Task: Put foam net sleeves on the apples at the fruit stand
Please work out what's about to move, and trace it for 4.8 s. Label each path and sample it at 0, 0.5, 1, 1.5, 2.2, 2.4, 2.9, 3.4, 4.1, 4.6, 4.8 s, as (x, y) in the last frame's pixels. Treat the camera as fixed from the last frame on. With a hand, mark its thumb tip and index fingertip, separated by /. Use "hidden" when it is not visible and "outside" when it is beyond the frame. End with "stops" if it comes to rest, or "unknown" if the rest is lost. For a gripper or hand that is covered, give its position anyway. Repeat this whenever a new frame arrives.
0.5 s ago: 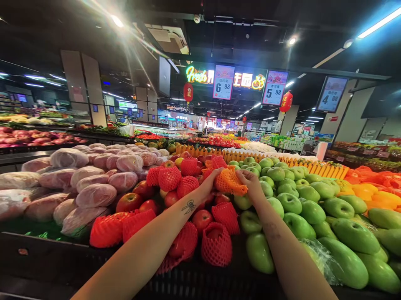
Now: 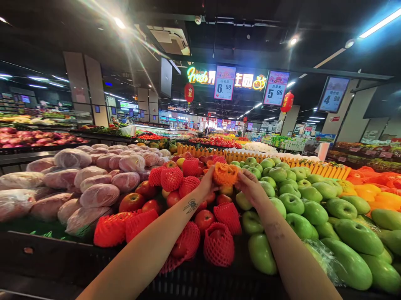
orange foam net sleeve: (226, 174) (226, 178) (220, 176) (227, 183) (226, 181) (229, 179) (234, 178) (235, 176) (237, 174) (248, 169) (246, 169)
red-yellow apple: (226, 175) (227, 175) (220, 173) (227, 183) (226, 180) (231, 178) (236, 176) (236, 175) (237, 172) (249, 167) (246, 167)
red apple: hidden hidden hidden hidden hidden hidden hidden hidden (227, 190) (225, 190) (217, 171)
right hand: (237, 172)/(238, 177) (236, 169)/(234, 172) (230, 175)/(230, 175) (221, 184)/(224, 176) (231, 172)/(225, 173) (236, 170)/(230, 170) (243, 167)/(233, 169) unknown

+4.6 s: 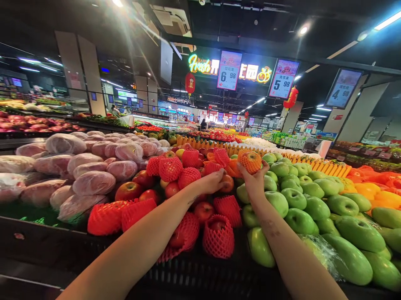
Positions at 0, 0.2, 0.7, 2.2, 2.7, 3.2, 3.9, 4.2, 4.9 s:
orange foam net sleeve: (251, 163) (249, 162) (223, 188) stops
red-yellow apple: (252, 160) (249, 160) (223, 188) stops
red apple: (226, 182) (219, 163) (210, 149) (254, 160) (252, 162) (238, 169) (233, 175) (239, 171) (232, 168)
red foam net sleeve: (221, 156) (221, 156) (221, 156) hidden (236, 148) (229, 159) (228, 164) (230, 162) (232, 162)
left hand: (228, 185)/(226, 178) (222, 163)/(219, 156) (211, 149)/(202, 139) unknown
right hand: (238, 164)/(258, 158) (238, 164)/(257, 160) (220, 195)/(225, 186) (243, 162)/(261, 149) (240, 162)/(252, 158) (226, 172)/(234, 165) (228, 172)/(231, 166) (231, 168)/(234, 167) (231, 172)/(235, 159)

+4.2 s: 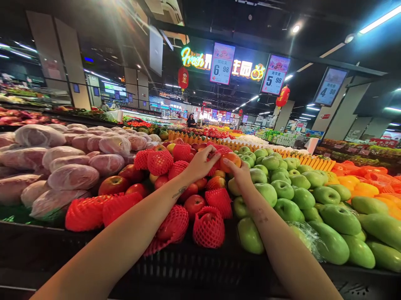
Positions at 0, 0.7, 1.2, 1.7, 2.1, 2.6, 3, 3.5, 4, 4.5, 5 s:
red apple: (230, 163) (224, 161) (227, 163) (220, 156) (220, 157) (219, 158) (220, 158) (221, 158) (227, 159) (221, 166) (220, 164)
red foam net sleeve: (221, 152) (223, 153) (231, 151) (221, 153) (220, 155) (220, 154) (221, 153) (221, 154) (227, 158) (220, 162) (220, 162)
left hand: (220, 153)/(216, 158) (228, 162)/(213, 161) (230, 172)/(214, 160) (224, 161)/(211, 155) (221, 159)/(208, 155) (223, 163)/(219, 147) (224, 163)/(219, 146) (223, 163)/(220, 148) (214, 156)/(211, 161) (211, 150)/(210, 157) (212, 153)/(215, 153)
right hand: (222, 159)/(225, 160) (222, 164)/(227, 151) (242, 155)/(237, 151) (233, 163)/(227, 150) (229, 163)/(222, 152) (221, 162)/(232, 145) (228, 156)/(228, 145) (222, 160)/(226, 151) (223, 157)/(231, 154) (216, 163)/(221, 159) (215, 170)/(225, 159)

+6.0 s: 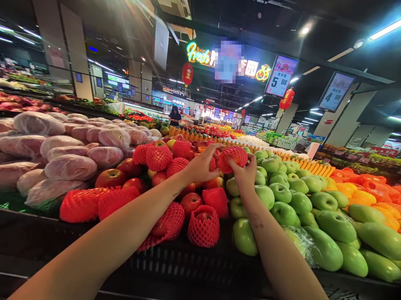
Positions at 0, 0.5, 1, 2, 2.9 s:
red apple: (231, 158) (195, 137) hidden hidden hidden
red foam net sleeve: (232, 157) (195, 138) (194, 151) hidden hidden
orange foam net sleeve: hidden (223, 163) (223, 163) (228, 155) (213, 164)
left hand: (219, 169)/(225, 151) (202, 148)/(188, 131) (193, 158)/(191, 143) (224, 160)/(227, 157) (203, 156)/(206, 156)
right hand: (227, 157)/(240, 157) (230, 153)/(240, 149) (231, 155)/(239, 152) (240, 157)/(238, 148) (218, 163)/(222, 163)

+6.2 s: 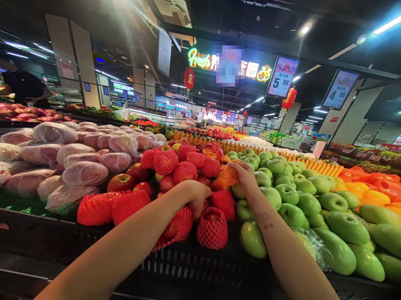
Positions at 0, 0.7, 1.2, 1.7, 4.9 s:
orange foam net sleeve: (229, 175) (230, 173) (241, 167) (212, 191) (220, 173)
red apple: (200, 206) (198, 200) (214, 162) (215, 152) (219, 170)
left hand: (191, 220)/(202, 209) (198, 215)/(208, 195) (223, 172)/(224, 152) (210, 141)/(217, 146) (219, 157)/(218, 170)
right hand: (227, 163)/(232, 166) (227, 163)/(228, 163) (238, 159)/(241, 159) (212, 190)/(214, 184) (217, 165)/(217, 160)

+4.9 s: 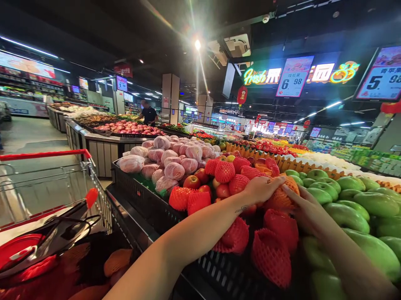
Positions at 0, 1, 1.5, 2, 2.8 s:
orange foam net sleeve: (282, 194) (285, 192) (287, 196) (294, 187) (288, 187)
red apple: (283, 192) (285, 192) (287, 196) (293, 188) (288, 187)
left hand: (283, 177)/(278, 190) (292, 177)/(276, 181) (293, 177)/(280, 181) (286, 181)/(281, 175) (270, 189)/(278, 174)
right hand: (282, 185)/(279, 179) (284, 198)/(289, 183) (293, 192)/(290, 185) (307, 180)/(301, 178) (302, 180)/(298, 178)

